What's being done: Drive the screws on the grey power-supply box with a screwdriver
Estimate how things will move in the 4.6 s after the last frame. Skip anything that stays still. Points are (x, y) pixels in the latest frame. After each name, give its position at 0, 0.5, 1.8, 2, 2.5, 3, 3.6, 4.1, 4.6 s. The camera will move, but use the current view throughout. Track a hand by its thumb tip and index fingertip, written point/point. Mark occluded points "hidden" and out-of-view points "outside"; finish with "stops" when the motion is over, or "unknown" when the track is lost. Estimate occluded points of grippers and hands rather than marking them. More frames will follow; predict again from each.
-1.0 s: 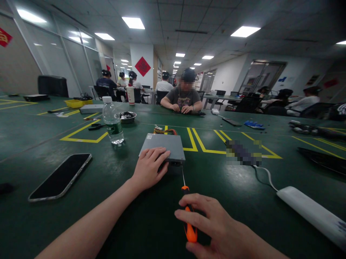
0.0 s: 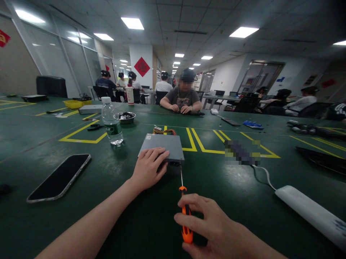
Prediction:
orange and black screwdriver: (184, 202) (184, 203) (187, 203) (185, 203) (182, 206) (175, 203) (170, 203) stops
right hand: (186, 248)/(177, 222) (183, 252)/(175, 225) (186, 254)/(183, 221) (185, 248)/(177, 222) (185, 254)/(181, 223) (176, 247)/(173, 219) (172, 250)/(161, 220) (167, 247)/(159, 222) (164, 248)/(159, 225)

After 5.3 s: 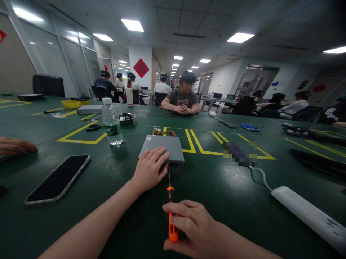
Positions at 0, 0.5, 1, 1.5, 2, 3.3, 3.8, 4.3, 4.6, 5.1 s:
orange and black screwdriver: (171, 202) (172, 203) (169, 204) (168, 207) (175, 210) (175, 239) (172, 231) (170, 224) (176, 236) (192, 238)
left hand: (165, 165)/(170, 154) (166, 165)/(170, 155) (166, 165)/(171, 155) (166, 165)/(170, 156) (165, 168)/(170, 159) (163, 182)/(168, 171) (164, 181)/(168, 170) (163, 181)/(168, 170) stops
right hand: (168, 256)/(169, 223) (168, 252)/(170, 223) (161, 254)/(165, 222) (159, 236)/(162, 216) (169, 225)/(169, 223) (167, 245)/(174, 237) unknown

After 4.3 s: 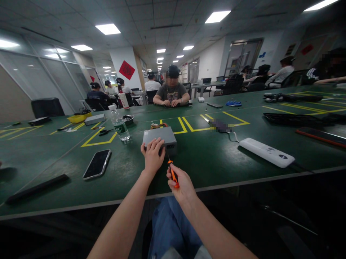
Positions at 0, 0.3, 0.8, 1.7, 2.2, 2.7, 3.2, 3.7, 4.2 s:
orange and black screwdriver: (172, 168) (175, 169) (182, 166) (178, 153) stops
left hand: (164, 148)/(165, 142) (164, 148)/(165, 142) (163, 147)/(165, 141) (163, 144)/(165, 138) (164, 142)/(165, 137) stops
right hand: (170, 162)/(167, 162) (175, 164)/(171, 168) (180, 162)/(180, 166) (176, 161)/(173, 158) (180, 172)/(178, 164) (180, 164)/(176, 161) (180, 173)/(176, 163) (181, 172)/(177, 160) (180, 172)/(176, 160)

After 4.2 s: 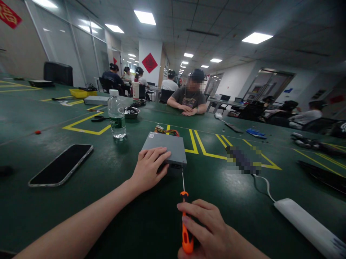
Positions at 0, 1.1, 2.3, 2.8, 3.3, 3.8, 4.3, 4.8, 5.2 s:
right hand: outside/(182, 221) outside/(183, 219) outside/(177, 223) (179, 258)/(175, 226) unknown

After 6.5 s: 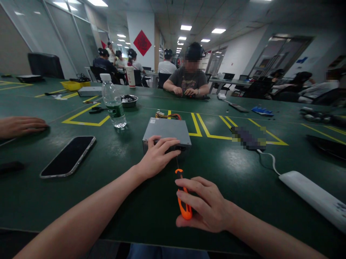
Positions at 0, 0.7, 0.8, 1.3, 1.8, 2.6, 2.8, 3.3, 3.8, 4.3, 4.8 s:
orange and black screwdriver: (181, 184) (184, 181) (185, 181) (183, 180) (184, 179) (186, 179) (187, 177) (191, 176) (194, 172) (194, 173) (192, 177)
left hand: (172, 154)/(179, 154) (170, 150)/(180, 144) (169, 149)/(179, 141) stops
right hand: (181, 227)/(178, 197) (184, 209)/(178, 208) (185, 207)/(179, 208) (182, 212)/(177, 212) (183, 211)/(177, 210) (186, 196)/(182, 198) (187, 193)/(184, 189) (192, 183)/(190, 182) (197, 179)/(192, 182) (196, 180)/(189, 184) (194, 188)/(185, 176)

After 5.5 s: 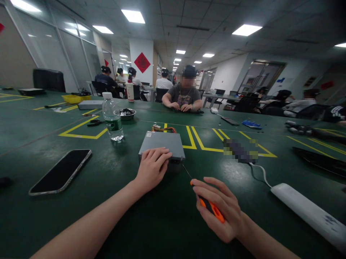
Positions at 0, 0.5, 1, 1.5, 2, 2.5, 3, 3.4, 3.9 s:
right hand: (207, 202)/(196, 192) (205, 200)/(195, 190) (199, 201)/(199, 194) (200, 201)/(198, 194) (197, 200)/(193, 207) (201, 195)/(199, 201) (198, 195)/(195, 200) (198, 195)/(198, 200) (197, 194)/(198, 198)

